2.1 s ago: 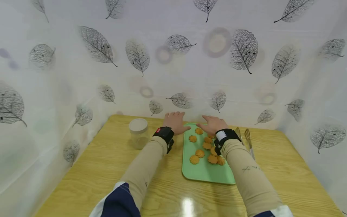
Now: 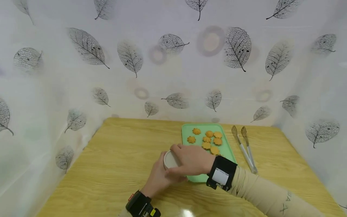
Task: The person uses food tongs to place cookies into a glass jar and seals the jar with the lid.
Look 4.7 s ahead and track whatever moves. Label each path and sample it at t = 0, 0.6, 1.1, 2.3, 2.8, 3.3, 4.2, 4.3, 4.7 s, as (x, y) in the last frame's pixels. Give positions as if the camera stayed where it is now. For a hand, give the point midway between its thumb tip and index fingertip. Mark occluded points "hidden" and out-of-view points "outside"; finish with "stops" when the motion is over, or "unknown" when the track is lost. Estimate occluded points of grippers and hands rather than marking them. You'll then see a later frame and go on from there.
round beige jar lid: (172, 160) (167, 169) (163, 175) (212, 200) (216, 200) stops
metal food tongs: (245, 148) (245, 148) (245, 148) (245, 148) (245, 148) (244, 144) (248, 126) (243, 123) (216, 125)
left hand: (180, 164) (176, 172) (177, 176) stops
right hand: (169, 163) (164, 173) (161, 175) (206, 204) (226, 154) (247, 147) (252, 132) (246, 128) (220, 130)

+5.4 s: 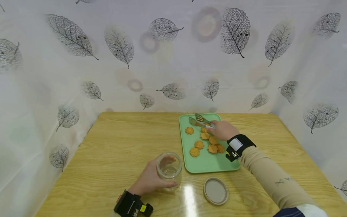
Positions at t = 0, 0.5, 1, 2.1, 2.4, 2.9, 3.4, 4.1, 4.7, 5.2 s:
metal food tongs: (207, 124) (207, 124) (208, 124) (190, 162) (189, 163) (190, 162) (190, 162) (203, 123) (201, 130) (201, 131)
golden flower-shaped cookie: (194, 122) (194, 121) (194, 119) (164, 160) (165, 161) (165, 160) hidden hidden hidden hidden
right hand: (209, 126) (209, 127) (211, 126) (200, 165) (198, 166) (199, 167) (198, 166) (208, 126) (206, 134) (206, 135)

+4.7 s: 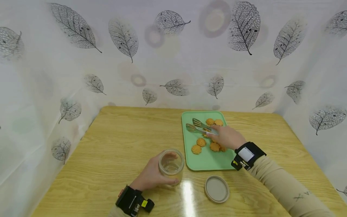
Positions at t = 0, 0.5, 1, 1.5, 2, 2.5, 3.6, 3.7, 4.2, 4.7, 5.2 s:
metal food tongs: (205, 128) (206, 129) (207, 129) (210, 125) (199, 141) (195, 158) (196, 161) (199, 150) (224, 118) (220, 129) (220, 129)
golden flower-shaped cookie: (191, 128) (191, 127) (192, 126) (192, 119) (170, 134) (168, 153) (170, 165) stops
right hand: (209, 132) (209, 133) (211, 133) (216, 129) (207, 145) (202, 160) (203, 160) (207, 151) (230, 122) (226, 133) (226, 133)

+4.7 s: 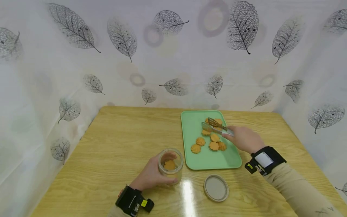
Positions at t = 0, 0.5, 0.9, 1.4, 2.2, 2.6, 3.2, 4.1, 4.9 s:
metal food tongs: (219, 128) (219, 128) (222, 127) (224, 126) (224, 127) (221, 124) (197, 151) (196, 160) (235, 119)
golden flower-shaped cookie: (207, 127) (207, 126) (211, 124) (215, 123) (213, 123) (208, 119) (173, 146) (171, 163) (171, 165)
right hand: (225, 132) (225, 133) (228, 132) (229, 131) (229, 131) (227, 129) (205, 153) (202, 159) (240, 122)

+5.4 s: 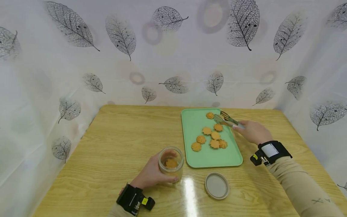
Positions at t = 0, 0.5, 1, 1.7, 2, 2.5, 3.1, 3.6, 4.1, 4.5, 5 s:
metal food tongs: (230, 122) (230, 123) (229, 120) (199, 143) (194, 156) (193, 159) (196, 152) (227, 117) (231, 128) (229, 130) (227, 133)
golden flower-shaped cookie: (220, 118) (220, 118) (216, 113) (172, 135) (168, 151) (169, 154) (169, 162) stops
right hand: (236, 125) (236, 127) (235, 123) (207, 145) (201, 158) (199, 161) (203, 152) (234, 121) (239, 133) (236, 135) (233, 137)

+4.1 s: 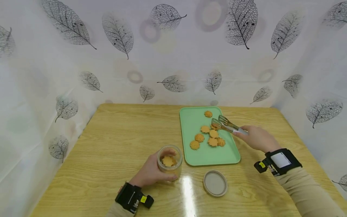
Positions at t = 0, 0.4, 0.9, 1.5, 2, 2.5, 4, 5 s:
metal food tongs: (229, 127) (228, 128) (226, 131) (221, 125) (203, 136) (195, 156) (230, 121) (227, 139)
golden flower-shaped cookie: (215, 126) (214, 125) (213, 125) (205, 117) (176, 128) (168, 152) (169, 160) (169, 160)
right hand: (237, 131) (234, 133) (232, 135) (227, 130) (211, 142) (203, 160) (236, 129) (236, 143)

